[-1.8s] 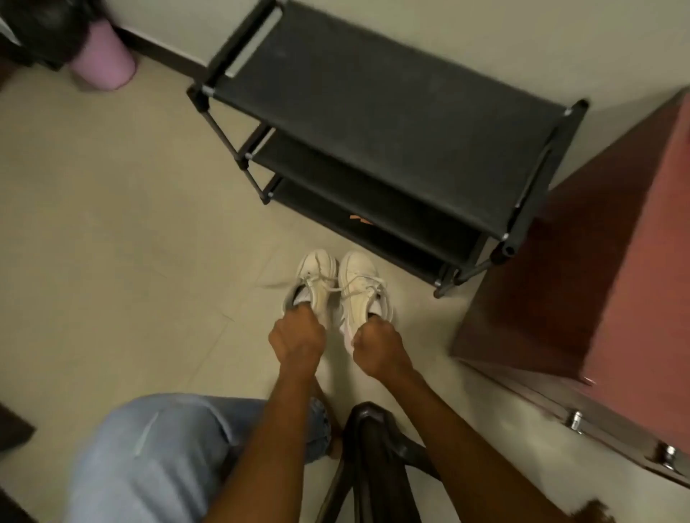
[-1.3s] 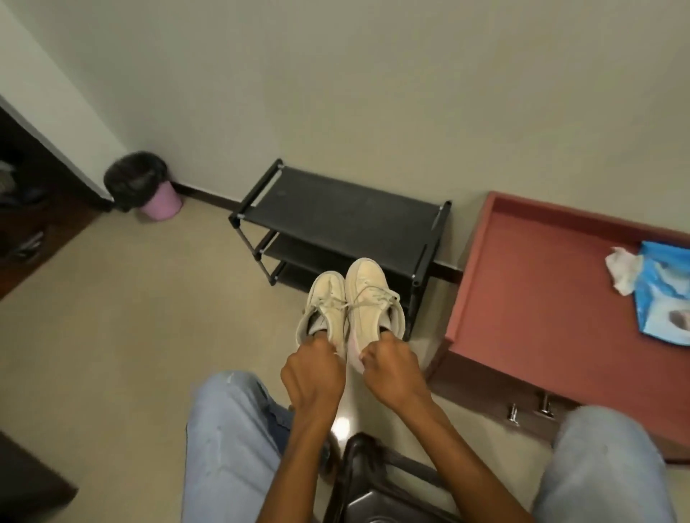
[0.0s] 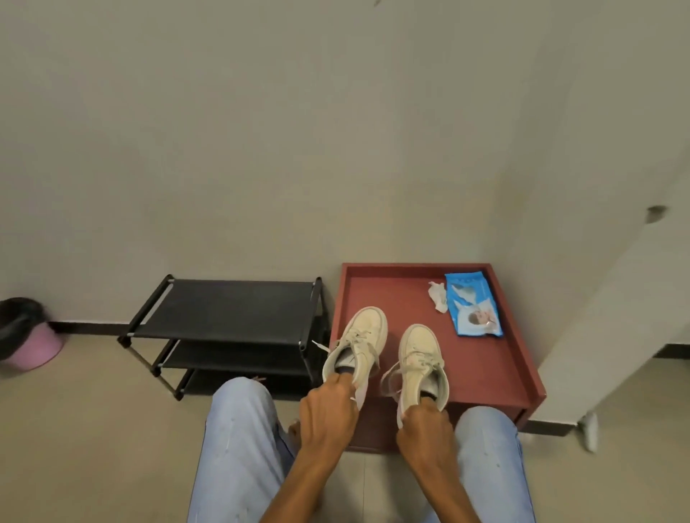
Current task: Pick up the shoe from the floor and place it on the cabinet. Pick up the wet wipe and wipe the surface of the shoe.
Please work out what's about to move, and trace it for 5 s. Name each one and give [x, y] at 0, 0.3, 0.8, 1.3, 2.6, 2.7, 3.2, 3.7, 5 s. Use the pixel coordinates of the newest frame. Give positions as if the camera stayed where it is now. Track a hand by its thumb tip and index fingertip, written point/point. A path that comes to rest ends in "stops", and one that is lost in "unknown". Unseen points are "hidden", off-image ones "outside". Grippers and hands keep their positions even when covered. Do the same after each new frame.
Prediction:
cream sneaker: [358, 349] [367, 342] [371, 340] [371, 337] [361, 304] stops
cream sneaker: [422, 368] [431, 365] [426, 353] [418, 341] [401, 342] [399, 339] [403, 355] [392, 363] [393, 352]
left hand: [345, 386]/[349, 381] [350, 382]/[356, 377] [361, 381]/[363, 369] [357, 386]/[358, 373] [380, 391]/[385, 353] [383, 390]/[387, 350] [400, 392]/[392, 384] [368, 375]/[364, 367] [368, 362]/[366, 353]
right hand: [414, 423]/[417, 411] [423, 415]/[423, 408] [406, 424]/[404, 407] [411, 407]/[403, 396] [391, 385]/[380, 378] [400, 355]/[388, 351] [391, 341]/[402, 327] [392, 312]/[406, 327] [441, 317]/[444, 327]

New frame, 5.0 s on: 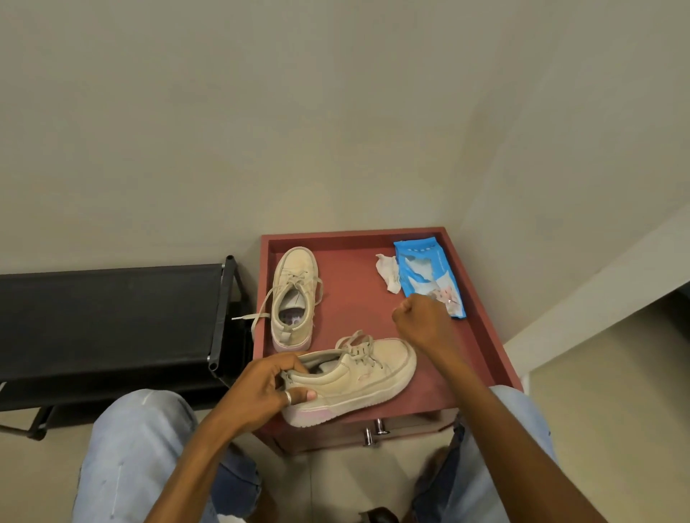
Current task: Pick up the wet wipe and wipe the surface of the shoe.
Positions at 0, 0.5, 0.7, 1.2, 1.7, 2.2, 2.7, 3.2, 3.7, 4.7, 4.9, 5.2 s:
cream sneaker: [348, 377] [346, 372] [345, 370] [348, 369] [347, 368] [350, 375] [342, 386] [351, 364] [351, 365] [349, 366] [353, 360] [354, 362]
white wet wipe: [388, 272] [388, 272] [388, 272] [388, 272] [385, 260] [399, 319] [375, 359] [315, 358] [298, 366] [295, 363] [310, 346] [301, 353]
left hand: [315, 397]/[310, 385] [308, 391]/[308, 374] [306, 390]/[306, 374] [306, 391]/[310, 372] [306, 390]/[309, 371] [312, 389]/[312, 374] [308, 383]/[305, 370] [299, 357]/[303, 346] [294, 354]/[302, 343] [288, 355]/[297, 349] stops
right hand: [404, 312]/[408, 325] [419, 267]/[424, 277] [410, 266]/[420, 271] [401, 272]/[404, 265] [392, 271]/[400, 268] [404, 329]/[414, 347] [385, 374]/[369, 343] [326, 391]/[319, 365] [316, 408]/[303, 370] [324, 420]/[306, 375] [334, 405]/[318, 359] [325, 407]/[311, 364]

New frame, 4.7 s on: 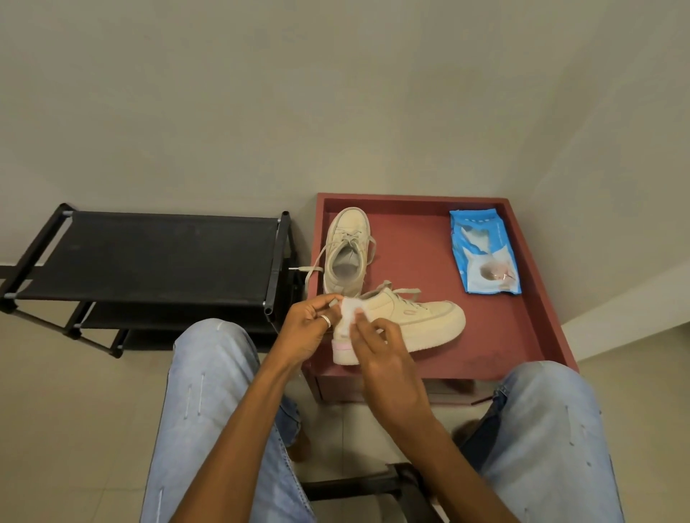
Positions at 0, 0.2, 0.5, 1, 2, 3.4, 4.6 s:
cream sneaker: [400, 325] [405, 320] [405, 321] [398, 327] [401, 325] [385, 331] [381, 333]
white wet wipe: [349, 314] [365, 300] [356, 306] [345, 326] [358, 314] [392, 303] [391, 306]
right hand: [373, 370]/[358, 327] [382, 359]/[371, 314] [374, 359]/[363, 318] [364, 375]/[349, 340] [383, 367]/[363, 328] [412, 348]/[399, 315] [396, 355]/[385, 316]

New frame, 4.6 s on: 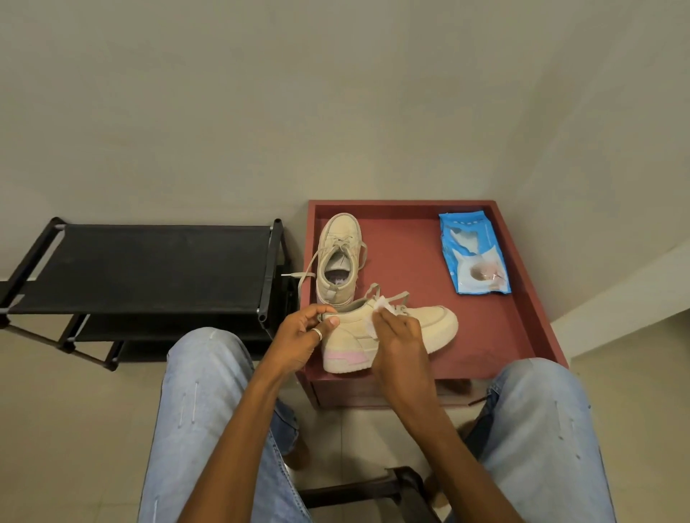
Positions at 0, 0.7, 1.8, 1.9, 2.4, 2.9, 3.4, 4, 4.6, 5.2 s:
cream sneaker: [373, 335] [384, 338] [388, 351] [387, 351] [386, 349] [386, 347] [384, 334] stops
white wet wipe: [382, 308] [419, 316] [419, 324] [440, 321] [435, 317] [433, 326] [401, 314] [342, 319] [332, 331] [316, 351]
left hand: [336, 319]/[339, 315] [338, 323]/[341, 319] [341, 335]/[345, 328] [342, 335]/[345, 329] [341, 332]/[344, 326] [340, 327]/[342, 321] [338, 318]/[339, 313] [332, 324]/[340, 312] [332, 327]/[338, 317] [340, 324]/[339, 318]
right hand: [388, 357]/[376, 318] [443, 356]/[422, 338] [440, 354]/[416, 345] [456, 346]/[442, 326] [452, 353]/[432, 329] [449, 374]/[428, 347] [407, 374]/[399, 332] [335, 383]/[332, 336] [336, 374]/[335, 349] [326, 393]/[319, 376]

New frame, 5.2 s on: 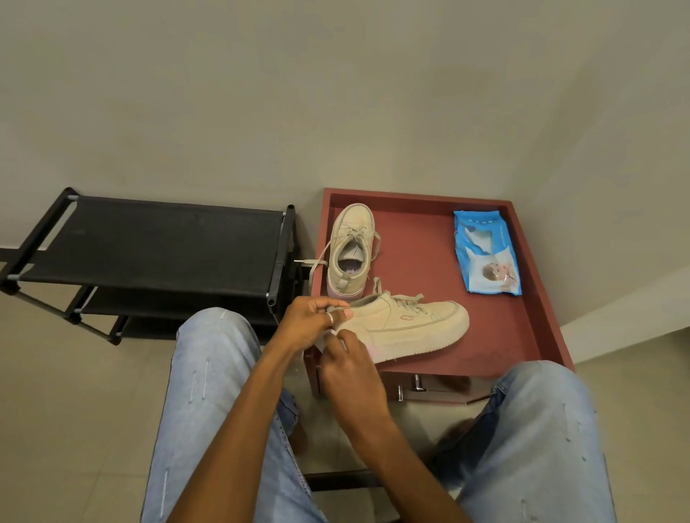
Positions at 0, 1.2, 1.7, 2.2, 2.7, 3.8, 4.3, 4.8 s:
white wet wipe: [327, 338] [378, 324] [382, 330] [409, 323] [407, 325] [434, 320] [426, 318] [435, 314]
right hand: [334, 380]/[329, 363] [397, 367]/[385, 336] [390, 352]/[385, 339] [424, 353]/[417, 323] [418, 355]/[413, 333] [448, 343]/[436, 327] stops

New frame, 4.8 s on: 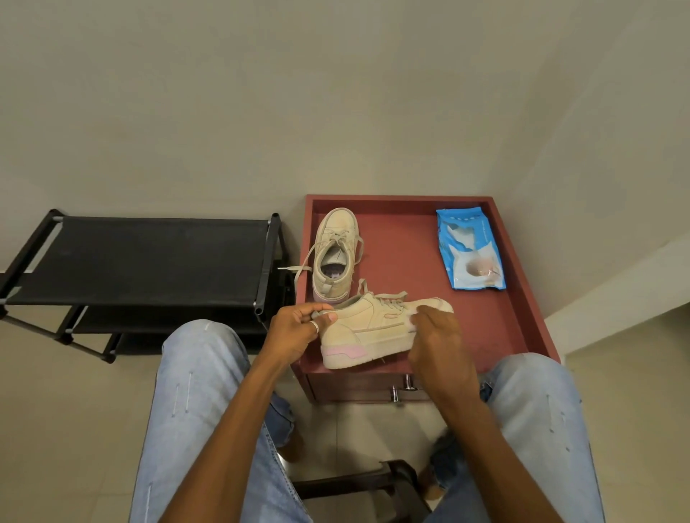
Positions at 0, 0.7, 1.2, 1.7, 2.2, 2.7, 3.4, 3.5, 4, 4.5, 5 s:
white wet wipe: [418, 313] [429, 307] [447, 301] [447, 299] [446, 298] [353, 334] [319, 357] [349, 353] [321, 361] [339, 356] [361, 355]
right hand: [427, 340]/[416, 325] [444, 334]/[434, 310] [458, 309]/[451, 294] [454, 305]/[444, 309] [451, 301]/[440, 299] [364, 376]/[350, 345] [332, 393]/[322, 365] [359, 391]/[346, 358] [329, 400]/[325, 373] [343, 396]/[336, 353] [366, 397]/[356, 352]

